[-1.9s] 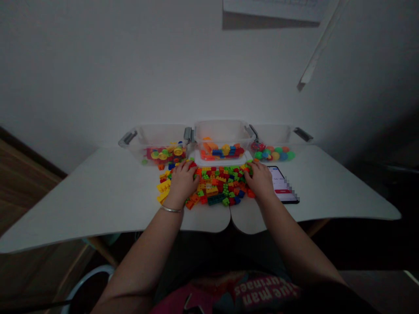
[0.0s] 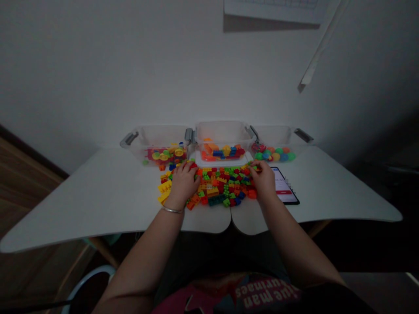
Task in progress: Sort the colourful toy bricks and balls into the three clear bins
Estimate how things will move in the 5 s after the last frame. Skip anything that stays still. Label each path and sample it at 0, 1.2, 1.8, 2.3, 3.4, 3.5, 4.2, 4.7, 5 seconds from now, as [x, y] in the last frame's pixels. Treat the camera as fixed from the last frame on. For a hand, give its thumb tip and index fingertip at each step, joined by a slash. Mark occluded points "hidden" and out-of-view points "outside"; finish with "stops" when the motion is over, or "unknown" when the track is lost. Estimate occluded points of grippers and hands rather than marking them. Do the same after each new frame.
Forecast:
small green brick: [257, 169] hidden [237, 144] [237, 144] hidden hidden hidden hidden hidden
yellow brick: hidden hidden hidden [227, 178] [233, 135] [233, 146] stops
right hand: [250, 166]/[251, 166] [232, 134]/[232, 140] [226, 173]/[223, 172] [222, 180]/[226, 181] [238, 139]/[237, 138] [238, 140]/[236, 141] [227, 158]/[225, 157] [223, 177]/[224, 175] [223, 176]/[224, 175]

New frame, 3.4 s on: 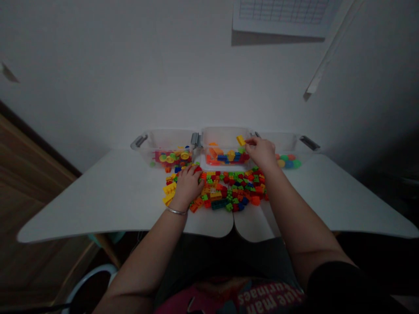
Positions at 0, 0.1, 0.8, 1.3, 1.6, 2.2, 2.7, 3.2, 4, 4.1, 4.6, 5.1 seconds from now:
yellow brick: [241, 140] [241, 151] [241, 151] [241, 151] [241, 151] [241, 151] [241, 151] hidden hidden hidden hidden hidden
red brick: hidden hidden hidden [232, 179] [233, 179] [233, 179] [233, 178] [247, 153] [238, 152] stops
right hand: [246, 144]/[246, 143] [246, 145]/[244, 147] [235, 162]/[233, 161] [230, 180]/[231, 179] [230, 180]/[231, 179] [231, 180]/[232, 178] [231, 179]/[232, 176] [245, 153]/[241, 147] [239, 146]/[235, 146] [239, 148]/[234, 146] [219, 192]/[219, 189] [219, 196]/[220, 191]

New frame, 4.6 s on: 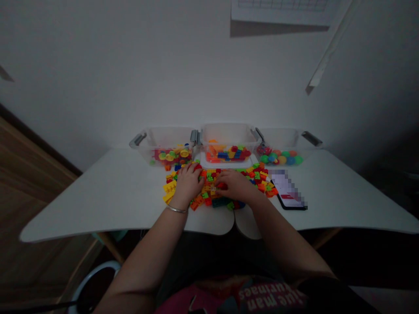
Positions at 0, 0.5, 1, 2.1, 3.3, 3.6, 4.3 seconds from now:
long yellow brick: [216, 192] [217, 190] [235, 156] [231, 153] stops
right hand: [215, 191]/[215, 187] [215, 195]/[216, 190] [235, 157]/[239, 155] [234, 149]/[233, 143] [223, 183]/[220, 180] [220, 184]/[219, 179] [226, 178]/[221, 168]

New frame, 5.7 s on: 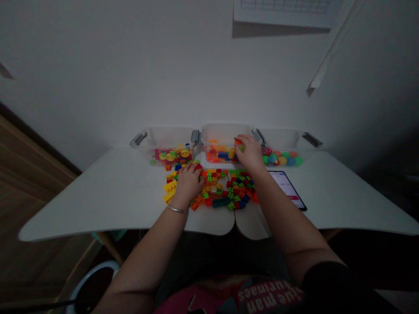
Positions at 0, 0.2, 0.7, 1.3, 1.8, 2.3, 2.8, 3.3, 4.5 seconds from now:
lime green brick: hidden hidden hidden [227, 178] [227, 178] [228, 175] [231, 169] [241, 146] [244, 149]
right hand: [236, 144]/[233, 141] [233, 145]/[231, 145] [242, 149]/[237, 142] [224, 180]/[222, 176] [225, 178]/[222, 176] [225, 174]/[224, 176] [226, 172]/[227, 166] [242, 149]/[235, 145] [237, 158]/[232, 154]

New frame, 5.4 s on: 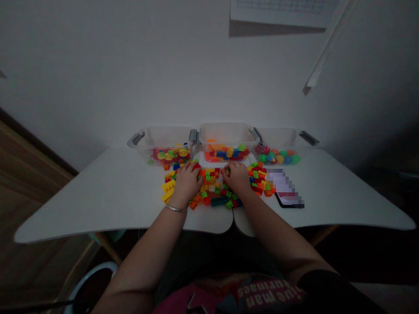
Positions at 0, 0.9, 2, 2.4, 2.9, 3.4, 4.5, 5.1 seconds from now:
small orange brick: [227, 171] [227, 171] [235, 137] hidden hidden hidden hidden hidden
left hand: [201, 176]/[201, 170] [201, 176]/[201, 170] [200, 176]/[200, 170] [200, 176]/[200, 170] [200, 176]/[201, 169] [198, 174]/[199, 159] [196, 173]/[197, 159] [197, 173]/[196, 164]
right hand: [225, 171]/[225, 169] [224, 171]/[225, 170] [236, 137]/[233, 136] [233, 141]/[229, 143] [237, 149]/[232, 146] [223, 176]/[218, 172] [224, 174]/[221, 173] [224, 175]/[222, 171]

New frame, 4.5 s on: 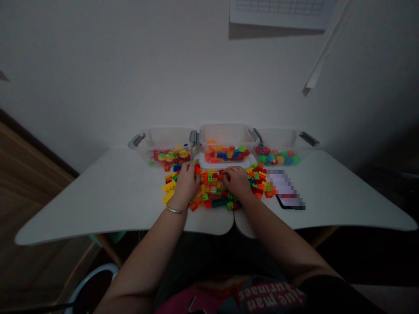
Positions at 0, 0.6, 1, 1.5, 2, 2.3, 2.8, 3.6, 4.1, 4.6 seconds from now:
small red brick: [226, 177] [226, 177] [226, 177] [224, 177] [226, 176] [226, 176] [226, 175] [241, 137] hidden hidden
right hand: [224, 176]/[221, 175] [224, 176]/[222, 172] [225, 176]/[222, 172] [224, 176]/[224, 175] [226, 175]/[225, 177] [225, 175]/[224, 175] [225, 175]/[223, 171] [244, 141]/[237, 134] [236, 144]/[233, 145] [232, 148]/[229, 144]

